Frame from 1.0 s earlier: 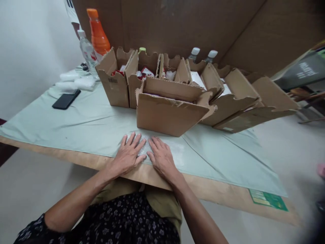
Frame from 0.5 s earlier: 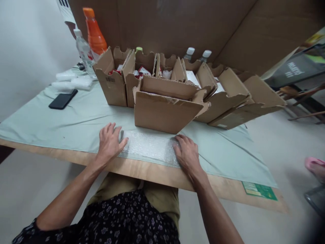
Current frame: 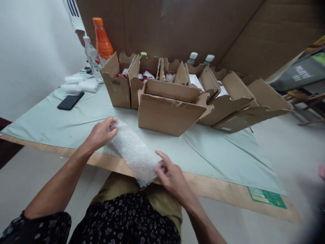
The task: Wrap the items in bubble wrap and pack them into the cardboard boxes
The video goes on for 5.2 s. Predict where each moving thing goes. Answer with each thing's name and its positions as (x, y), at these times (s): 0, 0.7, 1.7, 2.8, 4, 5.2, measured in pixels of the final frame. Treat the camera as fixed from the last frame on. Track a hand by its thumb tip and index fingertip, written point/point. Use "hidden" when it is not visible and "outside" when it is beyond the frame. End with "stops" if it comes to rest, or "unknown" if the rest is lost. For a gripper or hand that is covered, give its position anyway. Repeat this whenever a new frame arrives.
long bubble wrap sheet: (133, 152) (125, 143) (124, 138) (124, 142) (124, 158) (236, 107)
left hand: (116, 129)/(117, 124) (119, 161)/(126, 156) (118, 152)/(119, 140) (117, 151)/(120, 146) (122, 158)/(122, 157) (149, 119)/(156, 115)
right hand: (157, 167)/(153, 152) (140, 159)/(136, 158) (136, 161)/(130, 153) (135, 158)/(126, 149) (132, 162)/(128, 160) (242, 109)/(243, 104)

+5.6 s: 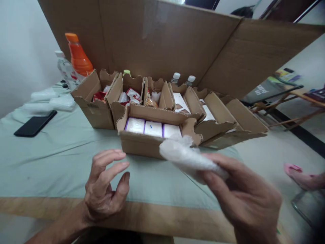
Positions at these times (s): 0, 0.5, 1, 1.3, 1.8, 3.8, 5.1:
long bubble wrap sheet: (190, 159) (140, 187) (142, 181) (149, 187) (167, 117) (153, 120) (55, 139)
cardboard box of white and purple packs: (155, 134) (155, 134) (155, 134) (155, 134) (155, 134) (153, 137) (47, 153)
left hand: (125, 172)/(131, 165) (130, 195)/(134, 179) (131, 195)/(131, 161) (128, 197)/(123, 195) (116, 116)/(115, 114) (137, 141)/(129, 123) (38, 201)/outside
right hand: (199, 167)/(196, 157) (140, 214)/(148, 183) (157, 196)/(155, 189) (178, 195)/(178, 192) (224, 137)/(228, 137) (175, 145)/(176, 132) (76, 138)/(88, 119)

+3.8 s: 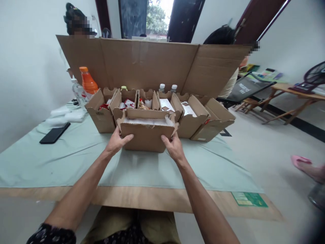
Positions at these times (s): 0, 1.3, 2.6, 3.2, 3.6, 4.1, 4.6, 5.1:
long bubble wrap sheet: (147, 122) (70, 145) (85, 102) stops
cardboard box of white and purple packs: (146, 132) (67, 151) (80, 114) stops
left hand: (133, 133)/(127, 124) (65, 181)/(13, 179) (96, 139)/(89, 130) (100, 147)/(100, 142) (102, 165)/(103, 158) (132, 153)/(132, 147) (156, 154)/(156, 149) (156, 154)/(156, 149)
right hand: (162, 134)/(164, 127) (90, 136)/(97, 124) (109, 149)/(105, 148) (102, 162)/(102, 156) (108, 201)/(109, 190) (181, 192)/(173, 184) (223, 128)/(218, 127) (223, 131)/(221, 123)

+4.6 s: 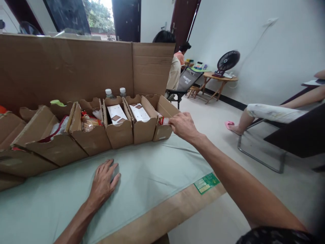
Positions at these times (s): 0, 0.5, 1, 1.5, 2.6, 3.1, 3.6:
cardboard box of red snack packets: (166, 121) (165, 122) (166, 137) (144, 143) (148, 143) stops
small bubble wrap piece: hidden hidden hidden (142, 143) (132, 151) (123, 168) (105, 200)
left hand: (117, 173)/(118, 165) (117, 173)/(118, 165) (116, 172)/(117, 165) (117, 173)/(117, 165) (117, 172)/(117, 165) (116, 172)/(117, 164) (102, 211)/(109, 196)
right hand: (172, 124)/(169, 124) (172, 128)/(169, 120) (161, 136)/(160, 139) (132, 125)/(130, 129) (136, 147)/(137, 151) (134, 145)/(133, 146) (104, 216)/(108, 219)

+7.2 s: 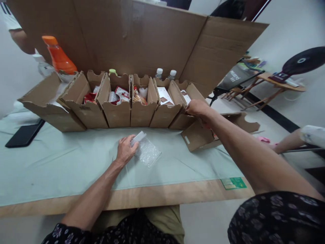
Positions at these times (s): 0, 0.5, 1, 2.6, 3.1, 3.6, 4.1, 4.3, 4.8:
small bubble wrap piece: (146, 149) (147, 150) (144, 147) (147, 150) (141, 147) (149, 155) (148, 152) (142, 143) (142, 147)
small bubble wrap piece: hidden hidden (186, 125) (144, 146) (138, 143) hidden hidden hidden hidden
small bubble wrap piece: hidden hidden hidden (164, 104) (152, 154) (147, 152) (147, 150) (140, 141) hidden
small bubble wrap piece: (143, 92) (143, 92) (143, 92) (143, 92) (143, 92) (143, 92) (148, 90) (151, 89) (141, 141)
left hand: (135, 142)/(136, 138) (136, 143)/(137, 138) (134, 141)/(135, 139) (140, 143)/(140, 139) (137, 140)/(136, 135) (141, 148)/(139, 136) (140, 145)/(138, 135) (136, 138)/(131, 133) (137, 136)/(135, 133)

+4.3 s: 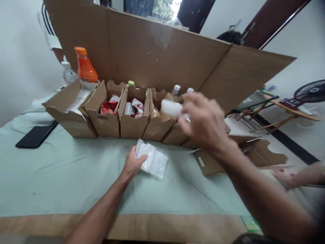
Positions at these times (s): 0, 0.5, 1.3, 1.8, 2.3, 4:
small bubble wrap piece: (153, 161) (154, 166) (153, 162) (138, 164) (133, 157) (131, 154)
small bubble wrap piece: (172, 108) (154, 161) (151, 158) hidden hidden hidden
small bubble wrap piece: (128, 108) (128, 108) (151, 115) (135, 160) (131, 153) (130, 153)
small bubble wrap piece: (114, 99) (114, 99) (114, 99) (114, 99) hidden (135, 149)
left hand: (148, 155)/(142, 148) (151, 155)/(147, 149) (149, 154)/(145, 148) (135, 161)/(130, 145) (128, 154)/(122, 141) (128, 152)/(124, 142)
right hand: (175, 114)/(173, 113) (148, 142)/(146, 141) (162, 109)/(160, 105) (140, 143)/(141, 140) (107, 98)/(107, 98) (81, 95)/(81, 94)

